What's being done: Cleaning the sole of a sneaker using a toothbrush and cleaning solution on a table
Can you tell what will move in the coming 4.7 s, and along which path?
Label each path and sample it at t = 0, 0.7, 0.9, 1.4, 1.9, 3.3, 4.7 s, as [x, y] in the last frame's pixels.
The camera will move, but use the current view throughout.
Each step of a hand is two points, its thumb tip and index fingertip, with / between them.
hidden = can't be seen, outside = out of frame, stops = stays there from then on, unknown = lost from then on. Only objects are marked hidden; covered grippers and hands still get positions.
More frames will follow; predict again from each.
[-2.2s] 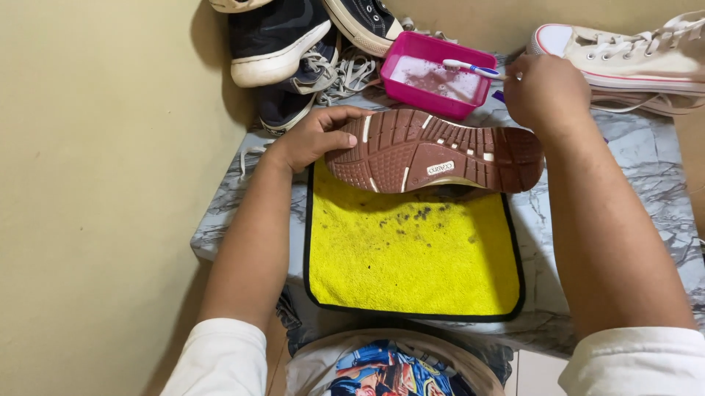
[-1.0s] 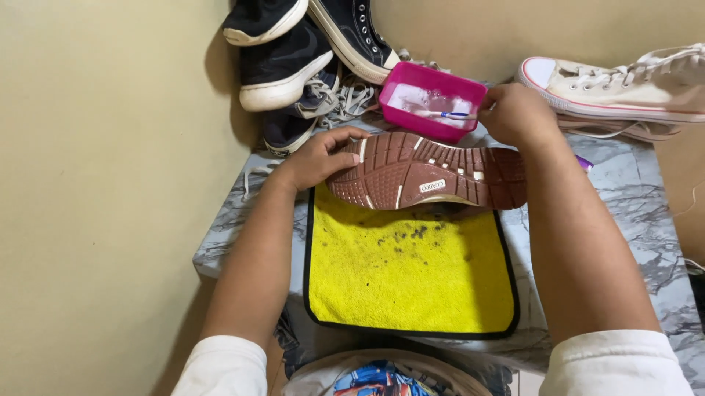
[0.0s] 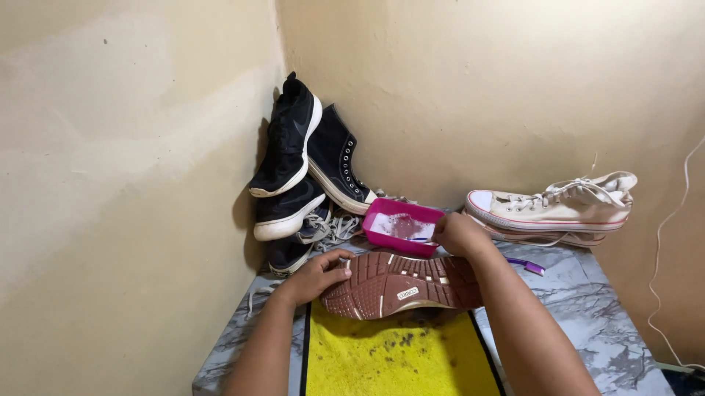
sneaker with brown sole: [403, 284] [392, 256] [396, 247] [389, 267] [383, 278] [388, 285] [394, 291]
white and blue toothbrush: [419, 240] [425, 225] [438, 218] [435, 244] [399, 287] [446, 256] [434, 261]
left hand: [350, 277]/[358, 262] [335, 243]/[346, 228] [339, 235]/[350, 222] [343, 265]/[350, 249] [333, 266]/[332, 283] [342, 269]/[351, 259] [359, 326]/[366, 267]
right hand: [436, 234]/[434, 237] [455, 224]/[455, 230] [463, 217]/[474, 218] [455, 248]/[462, 246] [423, 292]/[431, 285] [454, 277]/[454, 286] [447, 277]/[455, 280]

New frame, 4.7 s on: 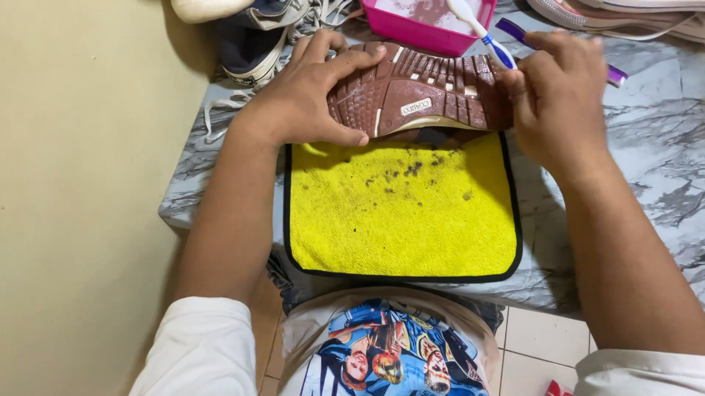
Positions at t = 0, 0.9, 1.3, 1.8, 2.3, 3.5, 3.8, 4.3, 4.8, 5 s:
sneaker with brown sole: [419, 93] [424, 96] [428, 86] stops
white and blue toothbrush: [491, 44] [463, 75] [460, 82] [455, 92] [438, 101] [492, 81] [470, 95] [509, 95] [524, 100] [542, 94]
left hand: [364, 143]/[379, 52] [359, 148]/[382, 53] [364, 156]/[380, 47] [359, 148]/[377, 49] [374, 146]/[377, 48] [374, 145]/[381, 35] stops
right hand: [507, 73]/[518, 77] [479, 97]/[479, 67] [485, 97]/[475, 69] [484, 104]/[471, 83] [460, 119]/[451, 91] [520, 90]/[516, 74] [515, 96]/[496, 84] [524, 90]/[548, 83] [537, 96]/[571, 90] [552, 89]/[574, 91]

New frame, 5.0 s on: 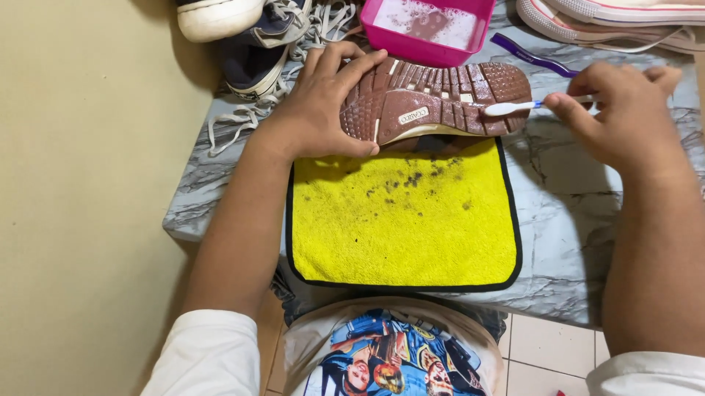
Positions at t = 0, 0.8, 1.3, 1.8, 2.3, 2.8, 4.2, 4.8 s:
white and blue toothbrush: [536, 105] [550, 121] [553, 104] [552, 123] [498, 94] [512, 96] [519, 109] [558, 80]
right hand: [546, 100]/[567, 101] [559, 120]/[588, 118] [563, 98]/[604, 96] [562, 119]/[595, 117] [509, 92]/[539, 93] [519, 92]/[556, 99] [529, 108]/[559, 106] [567, 72]/[597, 93]

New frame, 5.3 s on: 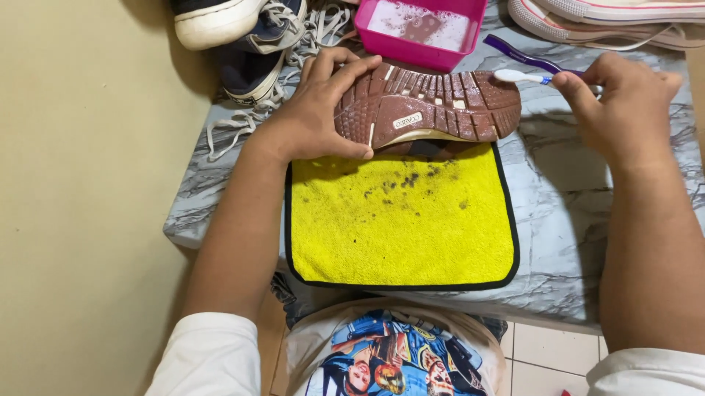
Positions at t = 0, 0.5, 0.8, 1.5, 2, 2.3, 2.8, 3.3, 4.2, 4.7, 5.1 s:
white and blue toothbrush: [546, 79] [549, 78] [519, 79] [555, 99] [554, 110] [503, 117] [499, 113] [504, 116] [534, 118] [532, 95] [486, 106]
right hand: [555, 73]/[584, 93] [559, 72]/[586, 95] [527, 71]/[559, 94] [567, 93]/[594, 103] [556, 108]/[582, 110] [513, 116]/[548, 108] [509, 108]/[550, 103] [512, 112]/[553, 106] [543, 113]/[577, 104] [541, 90]/[581, 96] [498, 104]/[532, 99]

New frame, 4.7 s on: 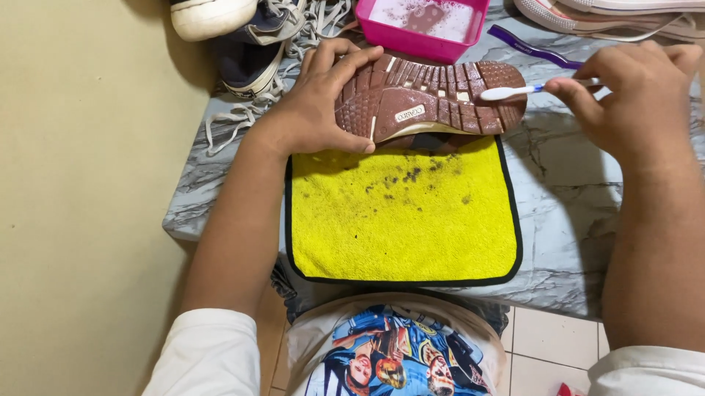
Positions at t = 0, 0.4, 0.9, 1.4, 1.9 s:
white and blue toothbrush: [539, 88] [491, 99] [523, 86] [517, 93] [500, 101]
right hand: [547, 83]/[588, 89] [504, 98]/[538, 92] [532, 83]/[570, 88] [531, 90]/[557, 86] [514, 97]/[548, 96]

